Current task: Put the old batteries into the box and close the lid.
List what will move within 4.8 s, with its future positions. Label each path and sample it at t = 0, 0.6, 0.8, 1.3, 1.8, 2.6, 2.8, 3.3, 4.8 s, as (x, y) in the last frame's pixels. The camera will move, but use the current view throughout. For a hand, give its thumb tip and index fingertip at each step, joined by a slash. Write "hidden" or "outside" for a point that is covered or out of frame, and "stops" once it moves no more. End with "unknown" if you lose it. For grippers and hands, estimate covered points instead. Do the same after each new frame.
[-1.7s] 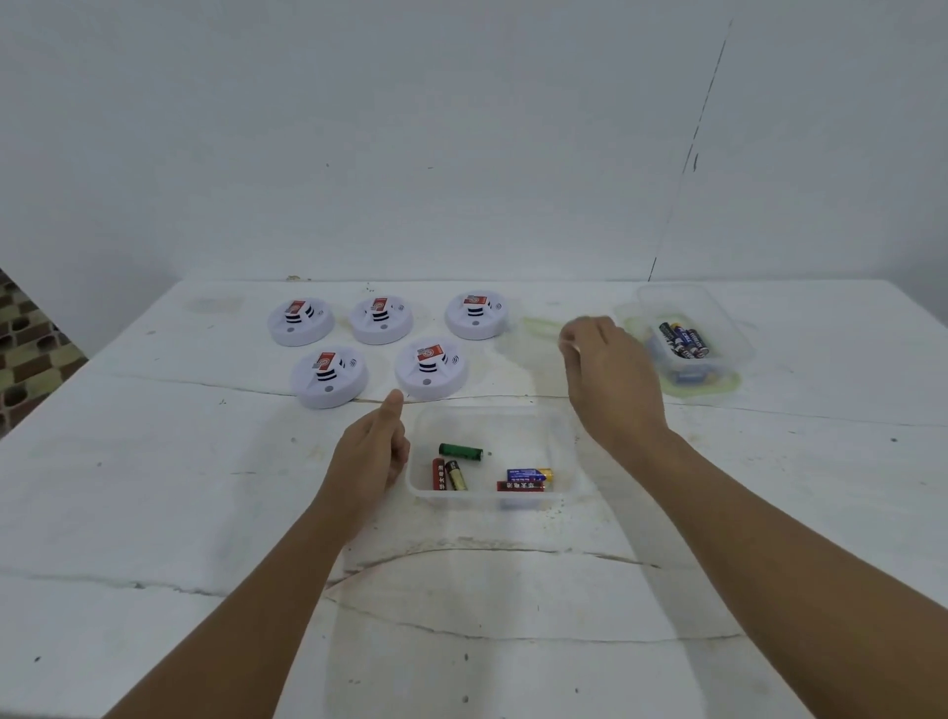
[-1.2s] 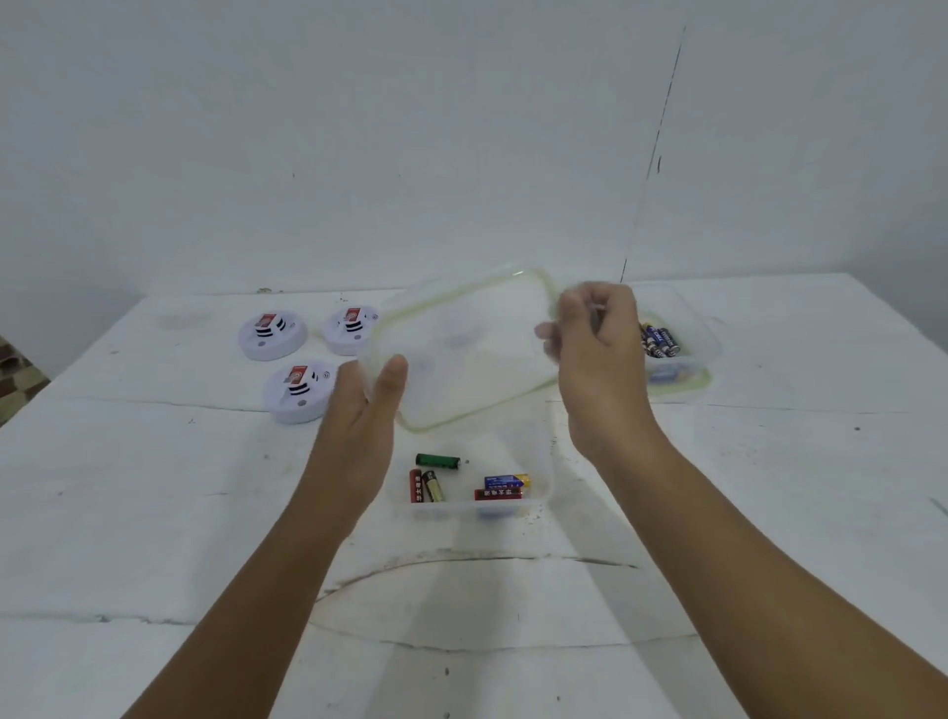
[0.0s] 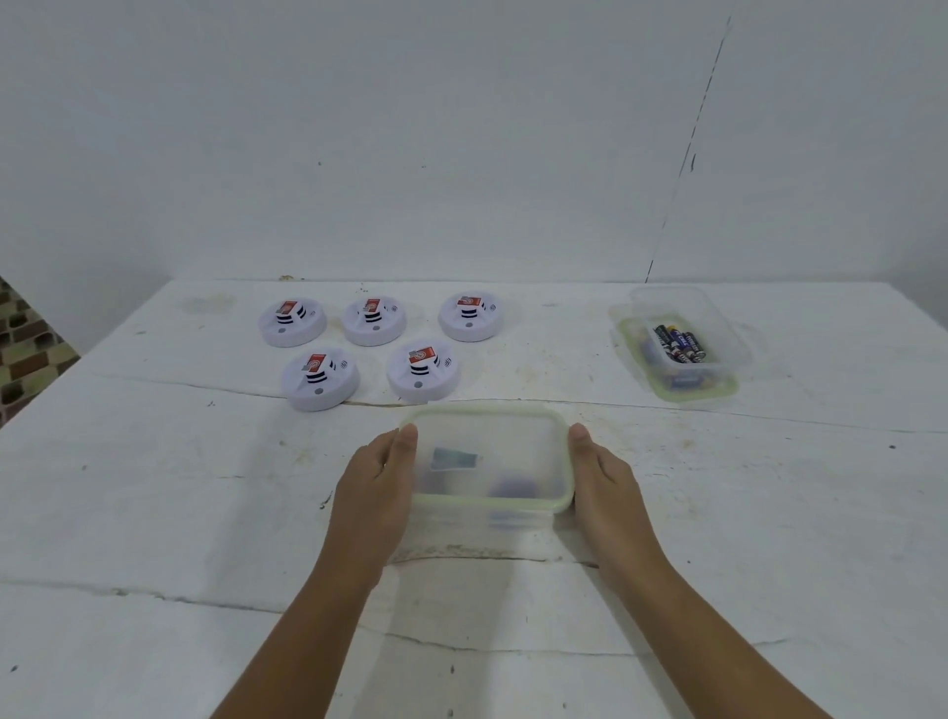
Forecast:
clear plastic box with a few mixed batteries: (486, 477) (482, 477) (481, 478) (485, 473) (478, 472) (493, 501) (492, 502) (501, 486) (486, 491)
clear lid with green rim: (486, 455) (482, 455) (482, 456) (484, 453) (478, 453) (495, 490) (493, 490) (505, 472) (485, 478)
left hand: (401, 423)/(422, 446) (406, 434)/(432, 433) (406, 432)/(430, 432) (399, 457)/(377, 461) (412, 476)/(379, 473) (409, 425)/(430, 425) (432, 417)/(435, 427) (418, 406)/(390, 408) (447, 470)/(441, 441)
right hand: (578, 425)/(559, 480) (579, 424)/(556, 469) (554, 433)/(543, 432) (540, 411)/(559, 374) (515, 406)/(497, 402) (475, 412)/(528, 440) (475, 411)/(529, 442) (498, 402)/(555, 434) (507, 422)/(505, 463)

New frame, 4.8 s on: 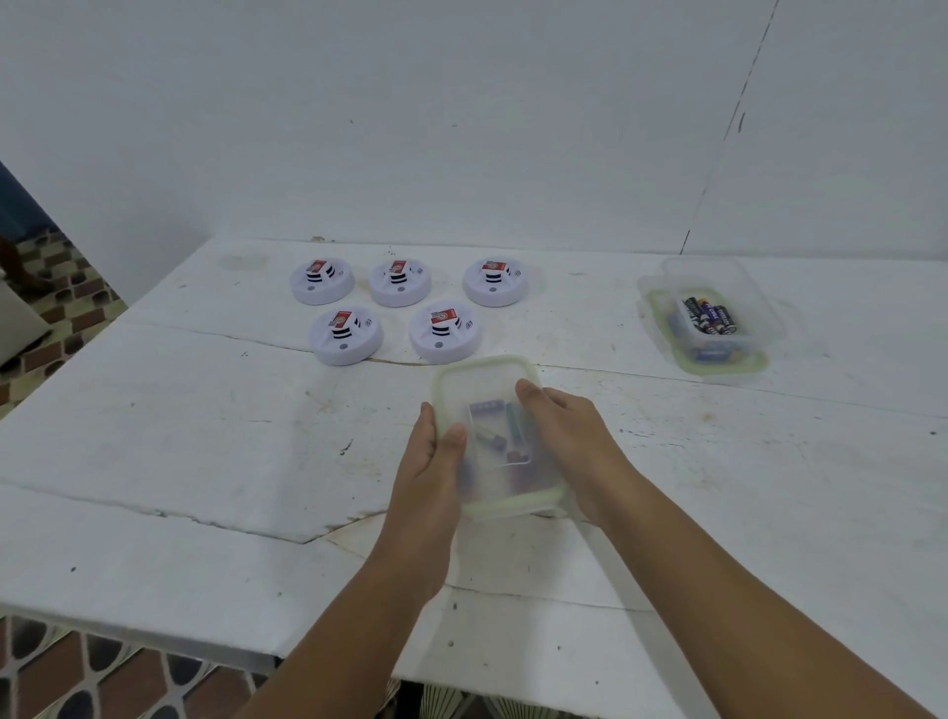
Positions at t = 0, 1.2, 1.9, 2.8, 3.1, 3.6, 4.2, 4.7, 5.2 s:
clear plastic box with a few mixed batteries: (498, 448) (586, 309) stops
clear lid with green rim: (498, 434) (588, 289) stops
clear plastic box with many blue and black batteries: (714, 311) (714, 311) (724, 303) (721, 374) (668, 404) (597, 409) (584, 406) (444, 413) (432, 425)
clear lid with green rim: (705, 338) (705, 338) (702, 319) (725, 388) (675, 420) (606, 432) stops
left hand: (460, 423)/(456, 397) (562, 277)/(544, 285) (580, 275)/(528, 260) (628, 391)/(636, 403) (578, 392)/(577, 405) (540, 386)/(528, 400) (512, 371)/(511, 383) (373, 384)/(369, 410) (390, 365)/(345, 334)
right hand: (522, 382)/(518, 421) (618, 283)/(625, 289) (704, 319)/(708, 293) (652, 381)/(664, 371) (602, 379)/(598, 364) (620, 379)/(630, 361) (662, 402)/(669, 388) (513, 393)/(518, 396) (533, 413)/(530, 394)

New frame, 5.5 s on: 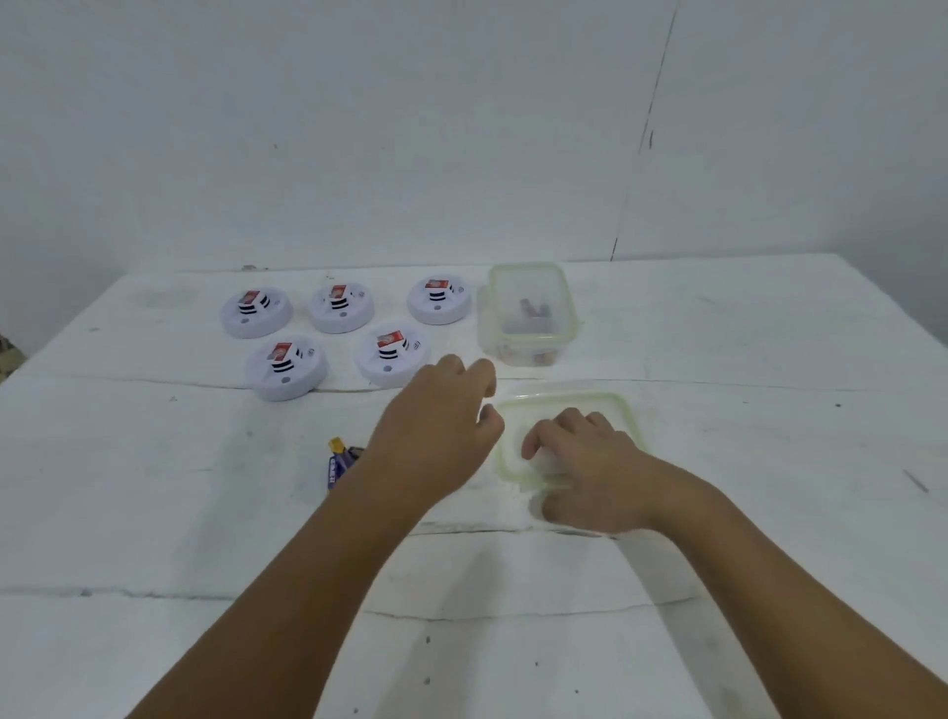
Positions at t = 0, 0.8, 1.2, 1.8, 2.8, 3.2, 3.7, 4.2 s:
clear lid with green rim: (567, 436) (552, 353) (401, 403) (362, 449) (360, 452) (362, 446) (367, 439) (367, 437)
left hand: (489, 396)/(488, 384) (492, 346)/(478, 358) (330, 378)/(296, 365) (299, 425)/(282, 415) (288, 443)/(288, 429) (314, 439)/(295, 430) (324, 427)/(308, 426) (313, 435)/(326, 439)
right hand: (540, 499)/(526, 455) (582, 334)/(620, 291) (478, 364)/(478, 362) (455, 402)/(464, 406) (455, 405)/(451, 408) (451, 400)/(444, 388) (457, 397)/(438, 411) (454, 389)/(456, 430)

